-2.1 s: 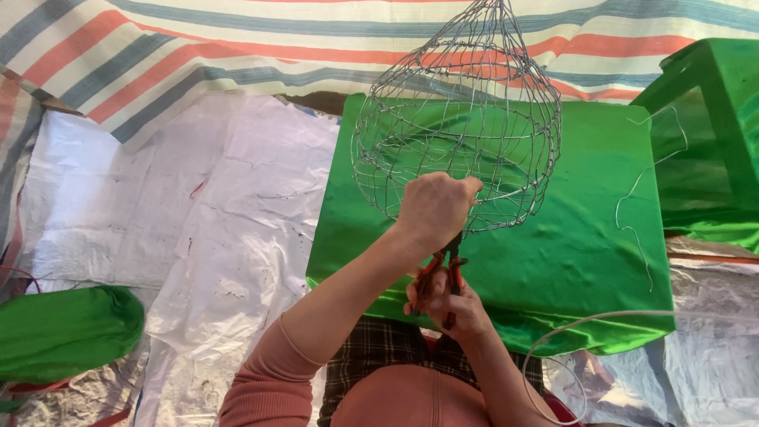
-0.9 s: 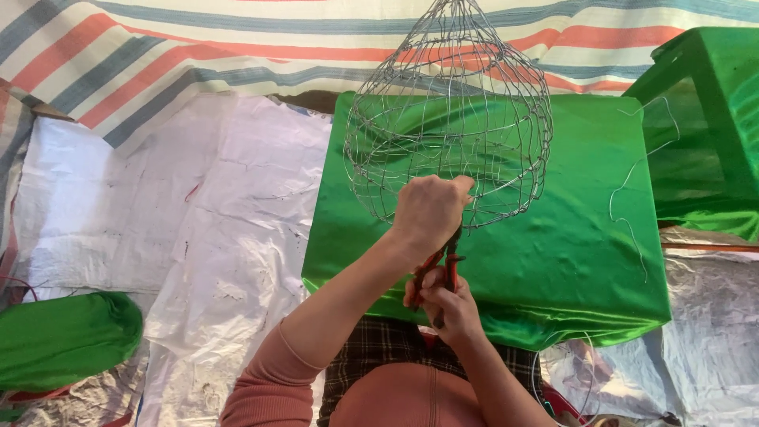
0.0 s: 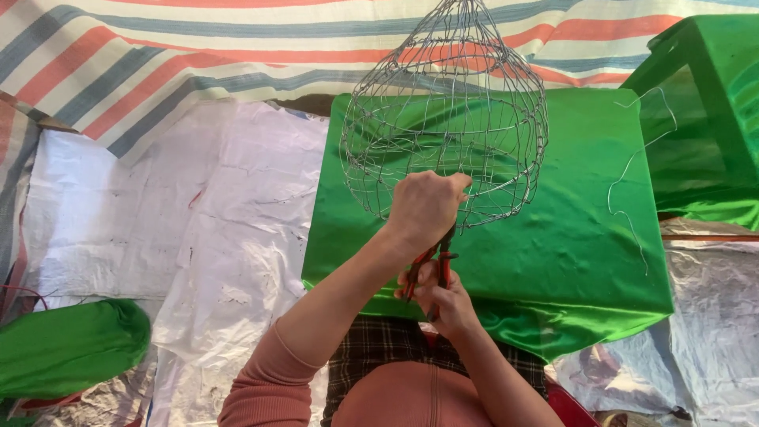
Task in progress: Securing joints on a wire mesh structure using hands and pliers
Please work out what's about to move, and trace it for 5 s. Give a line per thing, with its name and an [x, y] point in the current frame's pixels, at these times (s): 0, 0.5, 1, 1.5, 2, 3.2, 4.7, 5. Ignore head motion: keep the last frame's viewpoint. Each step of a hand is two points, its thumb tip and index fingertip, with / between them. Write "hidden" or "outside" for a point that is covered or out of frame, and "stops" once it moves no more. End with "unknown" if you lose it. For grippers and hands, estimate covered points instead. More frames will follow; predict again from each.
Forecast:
wire mesh cage: [444, 126] [447, 124] [437, 123] [436, 150] [452, 130] [445, 117] [458, 112] [458, 114]
red-handled pliers: [435, 261] [439, 259] [431, 272] [527, 279] [455, 290] [497, 279] [446, 241] [442, 242]
left hand: [458, 193]/[461, 185] [462, 192]/[464, 182] [442, 209]/[446, 194] [412, 261]/[425, 246] [402, 251]/[400, 232] [453, 187]/[456, 162] [451, 179]/[436, 151] [448, 181]/[439, 157]
right hand: [415, 291]/[423, 280] [410, 279]/[416, 279] [420, 302]/[418, 289] [503, 308]/[502, 297] [456, 320]/[450, 302] [494, 314]/[490, 266] [446, 280]/[450, 269] [437, 281]/[442, 272]

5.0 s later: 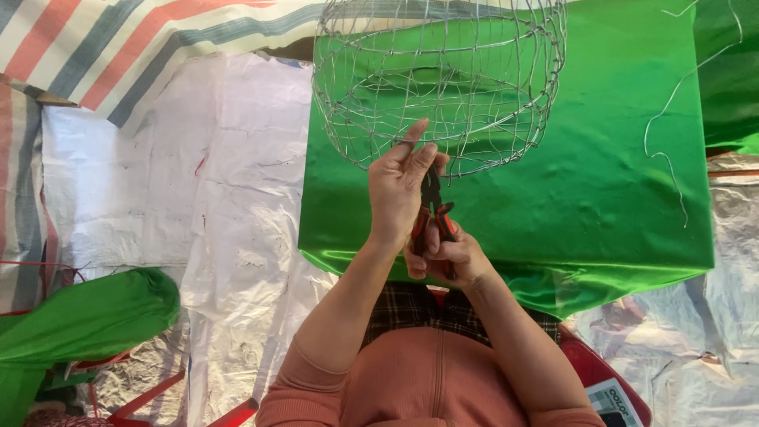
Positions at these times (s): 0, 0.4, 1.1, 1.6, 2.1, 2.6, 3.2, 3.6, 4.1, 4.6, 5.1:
wire mesh cage: [440, 64] [437, 72] [432, 91] [429, 96] [429, 96] [431, 99] [434, 100] [438, 99] [435, 98] [431, 103] [445, 108]
red-handled pliers: [433, 217] [434, 222] [478, 253] [474, 257] [446, 243] [438, 243] [448, 246] [445, 248] [451, 248] [455, 273] [489, 295]
left hand: [432, 149]/[422, 120] [431, 154]/[419, 124] [426, 208]/[437, 198] [413, 227]/[416, 215] [409, 219]/[411, 197] [432, 218]/[425, 181] [447, 221]/[436, 183] [452, 225]/[442, 187] [453, 220]/[444, 186] [362, 197]/[360, 183] [515, 40]/outside
right hand: [429, 260]/[434, 250] [432, 265]/[438, 257] [458, 296]/[457, 273] [465, 318]/[466, 283] [442, 303]/[434, 257] [430, 307]/[424, 268] [433, 291]/[438, 284] [427, 298]/[435, 291] [425, 288]/[435, 289] [457, 323]/[456, 310] [485, 349]/[486, 341]

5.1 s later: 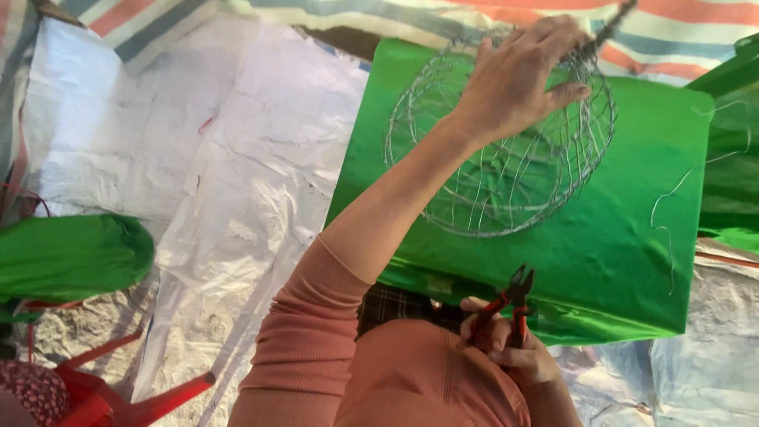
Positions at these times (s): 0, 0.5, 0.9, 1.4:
red-handled pliers: [509, 311] [533, 309] [561, 281] [581, 242]
left hand: [588, 87]/[584, 29] [620, 64]/[611, 34] [570, 52]/[553, 42] [419, 187]/[417, 169]
right hand: [497, 360]/[501, 353] [510, 349]/[520, 346] [537, 311]/[531, 296] [567, 267]/[589, 257]

